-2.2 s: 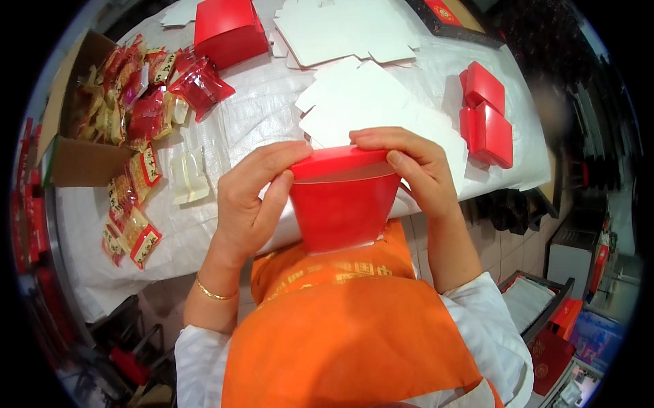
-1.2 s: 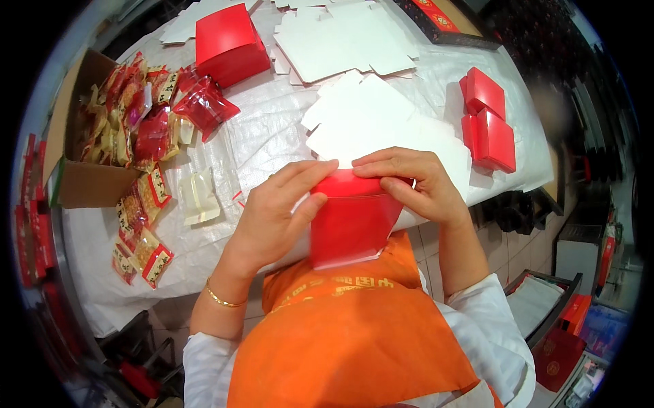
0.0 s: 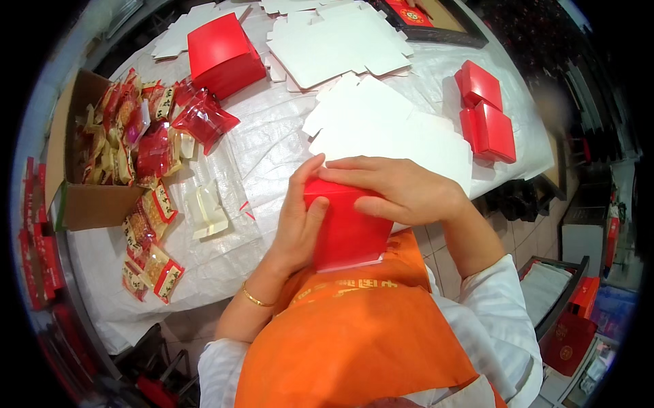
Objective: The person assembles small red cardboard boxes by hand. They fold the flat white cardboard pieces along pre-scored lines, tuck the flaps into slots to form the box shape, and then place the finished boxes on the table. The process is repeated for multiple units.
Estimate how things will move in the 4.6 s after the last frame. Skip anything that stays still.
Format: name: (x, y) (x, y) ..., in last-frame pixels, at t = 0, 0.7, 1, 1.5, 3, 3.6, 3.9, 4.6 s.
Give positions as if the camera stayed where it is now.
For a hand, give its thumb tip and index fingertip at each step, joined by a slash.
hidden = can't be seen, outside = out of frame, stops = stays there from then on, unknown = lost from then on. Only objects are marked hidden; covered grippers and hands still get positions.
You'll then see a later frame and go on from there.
red cardboard box: (345, 224) (333, 122) (252, 187) (223, 279) (298, 209) (324, 205) (326, 220) (316, 236)
red snack packet: (204, 120) (204, 120) (204, 120) (201, 123) (290, 189) hidden hidden hidden
left hand: (327, 198)/(320, 160) (255, 231)/(228, 202) (240, 222)/(237, 204) (216, 298)/(206, 291) (292, 227)/(264, 209) (311, 224)/(286, 202) (303, 244)/(270, 210) (265, 251)/(281, 218)
right hand: (360, 204)/(328, 172) (400, 99)/(395, 76) (313, 188)/(310, 158) (221, 139)/(192, 116) (309, 181)/(270, 145) (385, 146)/(384, 118) (387, 196)/(379, 163) (377, 224)/(366, 202)

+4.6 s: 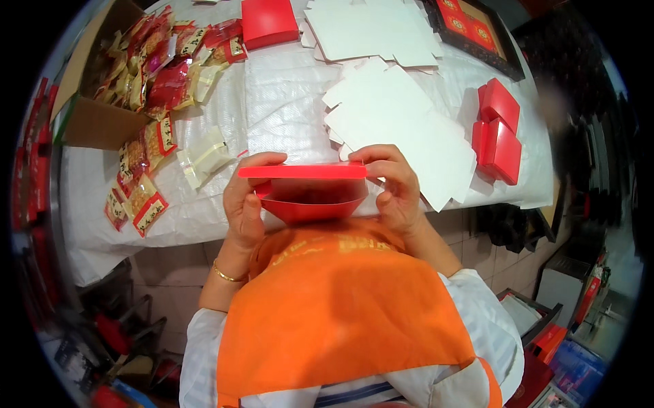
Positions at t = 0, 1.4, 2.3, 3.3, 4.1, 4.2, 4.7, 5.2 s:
red cardboard box: (307, 191) (318, 192) (319, 196) (321, 169) (308, 112) (307, 97) (271, 76) (246, 64)
left hand: (254, 193)/(277, 167) (275, 210)/(270, 179) (276, 212)/(288, 186) (298, 156)/(280, 132) (257, 122)/(251, 103) (258, 128)/(252, 108) (243, 101)/(241, 95) (227, 84)/(228, 78)
right hand: (370, 195)/(364, 169) (360, 196)/(354, 164) (375, 200)/(348, 186) (349, 149)/(353, 118) (327, 125)/(340, 99) (323, 107)/(333, 89) (332, 112)/(348, 78) (383, 146)/(392, 118)

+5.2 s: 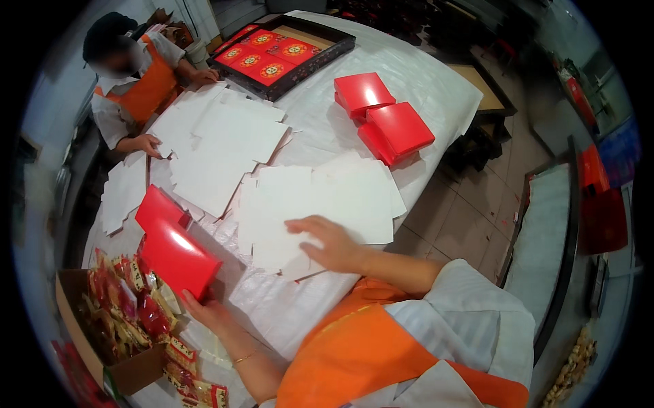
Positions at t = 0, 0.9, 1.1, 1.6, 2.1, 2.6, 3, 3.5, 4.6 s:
large stack of flat white box blanks: (317, 209) (307, 216) (302, 217) (302, 217) (301, 219) (306, 185) (303, 180) (305, 188) (307, 189)
left hand: (183, 291)/(180, 282) (240, 278)/(214, 271) (269, 267)/(235, 255) (269, 291)/(268, 284) (266, 269)/(274, 257) (258, 199)/(266, 197) (252, 197)/(255, 191) (261, 207)/(254, 204) (319, 224)/(321, 215)
right hand: (305, 245)/(289, 224) (379, 201)/(384, 173) (357, 231)/(349, 195) (336, 181)/(329, 156) (320, 194)/(334, 178) (330, 170)/(349, 161) (327, 141)/(328, 132) (318, 138)/(320, 128) (350, 174)/(348, 177)

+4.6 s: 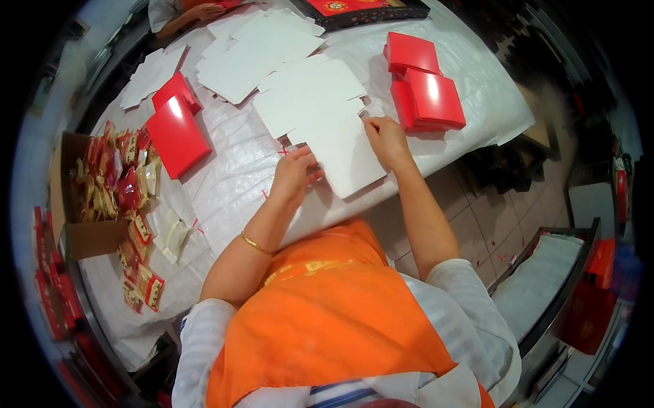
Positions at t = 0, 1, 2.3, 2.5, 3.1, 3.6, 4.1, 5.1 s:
red cardboard box: (178, 137) (188, 102) (165, 100) stops
large stack of flat white box blanks: (322, 120) (334, 120) (328, 124) (324, 121) (323, 121) (321, 118) (346, 114) (346, 114)
small bunch of flat white box blanks: hidden hidden hidden hidden hidden hidden (260, 125) (203, 144)
left hand: (316, 156)/(323, 149) (183, 130)/(194, 130) (313, 164)/(321, 156) (318, 163)/(326, 151) (319, 162)/(329, 154) (315, 160)/(325, 153) (242, 154)/(236, 143) (189, 189)/(180, 178)
right hand: (369, 123)/(367, 126) (371, 134)/(373, 123) (372, 131)/(370, 122) (369, 128)/(369, 121) (367, 128)/(365, 123) (356, 129)/(359, 122) (305, 146)/(304, 137) (249, 143)/(249, 118)

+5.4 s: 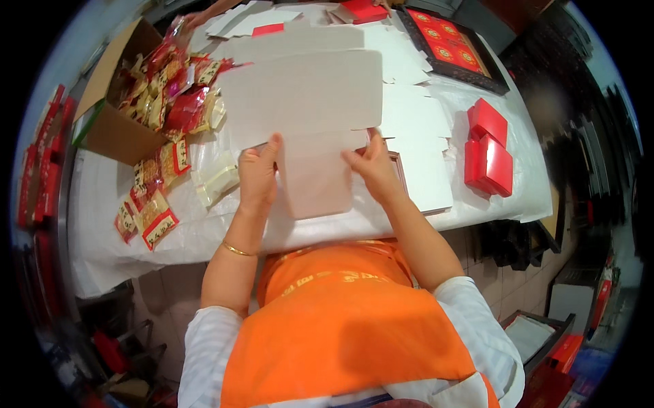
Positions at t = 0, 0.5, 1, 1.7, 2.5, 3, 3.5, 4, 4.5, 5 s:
small bunch of flat white box blanks: (310, 117) (312, 180) (308, 183) (302, 170) (302, 177) (301, 174) (303, 171) (299, 167) (303, 171) (304, 177)
left hand: (277, 136)/(278, 156) (284, 223)/(291, 199) (297, 214)/(303, 203) (297, 199)/(285, 191) (293, 239)/(298, 228) (303, 251)/(309, 240) (309, 237)/(303, 235) (273, 214)/(272, 206) (275, 196)/(282, 187) (291, 216)/(299, 204)
right hand: (342, 151)/(346, 133) (328, 201)/(327, 203) (351, 210)/(336, 199) (327, 191)/(337, 180) (343, 248)/(334, 241) (341, 245)/(334, 236) (333, 232)/(338, 228) (325, 237)/(325, 234) (348, 239)/(347, 237) (342, 255)/(330, 233)

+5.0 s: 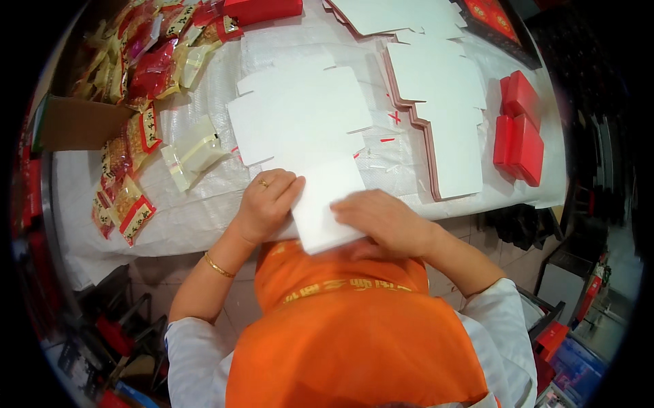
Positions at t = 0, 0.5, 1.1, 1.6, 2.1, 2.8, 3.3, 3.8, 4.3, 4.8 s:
small bunch of flat white box blanks: (309, 145) (306, 132) (310, 150) (311, 148) (310, 148) (303, 120) (304, 125) (310, 149) (320, 153) (306, 148)
left hand: (291, 193)/(301, 179) (291, 184)/(295, 174) (290, 183)/(297, 164) (284, 178)/(291, 156) (285, 169)/(287, 155) (295, 150)/(276, 135) (273, 169)/(272, 144) (253, 180)/(261, 163) (273, 193)/(284, 177) (279, 207)/(287, 189)
right hand: (355, 245)/(342, 221) (356, 166)/(342, 159) (350, 165)/(333, 151) (351, 170)/(333, 153) (349, 165)/(334, 150) (330, 148)/(343, 126) (342, 155)/(336, 148) (357, 169)/(350, 164) (413, 132)/(401, 110) (336, 201)/(331, 187)

